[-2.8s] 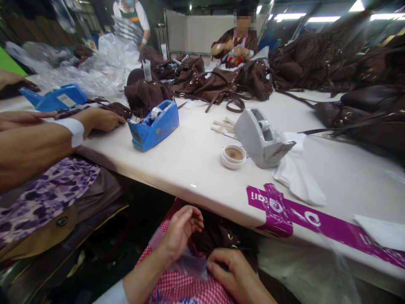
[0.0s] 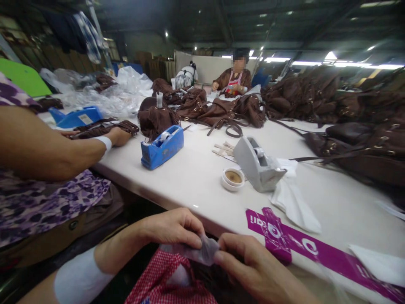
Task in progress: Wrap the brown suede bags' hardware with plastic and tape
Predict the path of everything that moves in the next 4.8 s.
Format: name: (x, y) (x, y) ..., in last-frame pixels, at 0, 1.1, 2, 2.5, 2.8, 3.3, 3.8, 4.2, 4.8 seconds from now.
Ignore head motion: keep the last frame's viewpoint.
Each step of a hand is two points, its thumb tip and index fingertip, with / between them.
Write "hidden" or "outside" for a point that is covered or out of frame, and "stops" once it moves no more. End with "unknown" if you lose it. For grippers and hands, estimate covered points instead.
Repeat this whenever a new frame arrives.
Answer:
brown suede bag strap: (214, 252) (221, 261) (215, 273) (216, 266) (218, 262) (220, 251) (207, 264) (210, 272) (214, 281)
translucent plastic sleeve: (200, 251) (183, 240) (200, 253) (209, 260) (209, 259) (212, 248) (178, 253) (190, 271) (194, 273)
left hand: (197, 248)/(199, 251) (187, 240)/(185, 246) (228, 243)/(220, 213) (221, 233)/(225, 229) (204, 271)/(205, 262) (212, 270)/(212, 253) (168, 268)/(169, 266) (190, 276)/(188, 295) (190, 275)/(178, 282)
right hand: (218, 257)/(232, 273) (245, 282)/(249, 292) (213, 253)/(214, 264) (214, 262)/(219, 280) (221, 261)/(221, 277) (226, 251)/(232, 264) (222, 260)/(235, 280) (220, 263)/(234, 276) (227, 280)/(238, 295)

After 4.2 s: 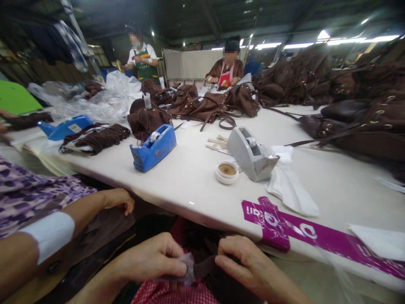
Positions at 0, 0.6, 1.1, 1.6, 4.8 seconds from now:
brown suede bag strap: (204, 268) (209, 276) (213, 269) (206, 263) (181, 291)
translucent plastic sleeve: (184, 269) (188, 271) (196, 265) (191, 264) (171, 294)
left hand: (183, 274)/(182, 294) (185, 273)/(172, 282) (201, 268)/(197, 288) (194, 261)/(184, 276) outside/(150, 284)
right hand: (215, 257)/(230, 269) (224, 274)/(235, 288) (214, 268)/(224, 282) (215, 266)/(213, 268) (210, 289)/(217, 293)

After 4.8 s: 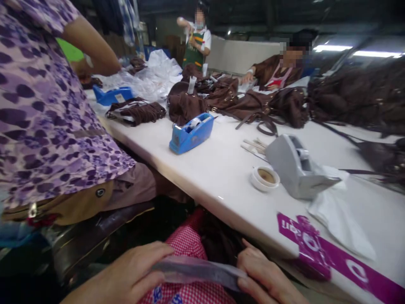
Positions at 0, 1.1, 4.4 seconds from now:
brown suede bag strap: (206, 271) (241, 261) hidden
translucent plastic sleeve: (196, 270) (237, 260) outside
left hand: (163, 271)/(174, 253) (235, 255)/(227, 266) outside
right hand: (239, 281)/(243, 287) (238, 268)/(242, 265) unknown

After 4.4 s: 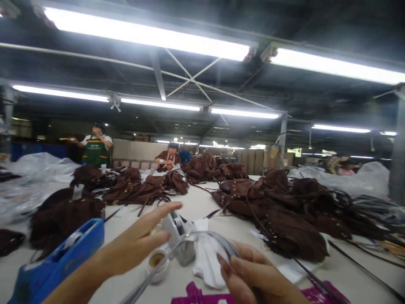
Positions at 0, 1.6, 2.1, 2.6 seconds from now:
brown suede bag strap: (215, 239) (195, 248) (178, 302) (169, 278)
translucent plastic sleeve: (193, 239) (192, 249) outside (161, 284)

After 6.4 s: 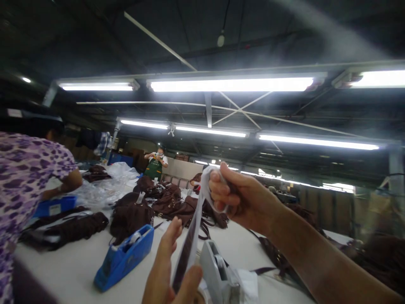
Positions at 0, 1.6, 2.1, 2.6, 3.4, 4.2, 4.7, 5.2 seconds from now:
brown suede bag strap: (192, 236) outside (216, 226) (204, 253) (195, 234) (178, 214) (182, 216) (181, 244)
translucent plastic sleeve: (195, 228) outside (216, 226) (207, 250) (190, 242) (174, 227) (180, 221) (178, 250)
left hand: (190, 264)/(174, 224) outside outside outside (180, 274)/(188, 270) (174, 231)/(174, 235) (172, 253)/(176, 261) (155, 291)/outside
right hand: (214, 161)/(216, 179) (212, 296)/outside unknown

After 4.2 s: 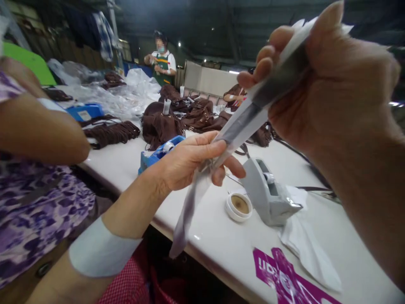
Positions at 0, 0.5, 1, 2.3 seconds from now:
brown suede bag strap: (247, 114) (252, 120) (273, 182) (211, 257)
translucent plastic sleeve: (231, 139) (246, 130) (262, 193) (204, 261)
left hand: (232, 147)/(231, 154) (221, 176)/(227, 185) (202, 232)/(199, 241) (197, 284)/(196, 281)
right hand: (317, 20)/(290, 48) outside unknown

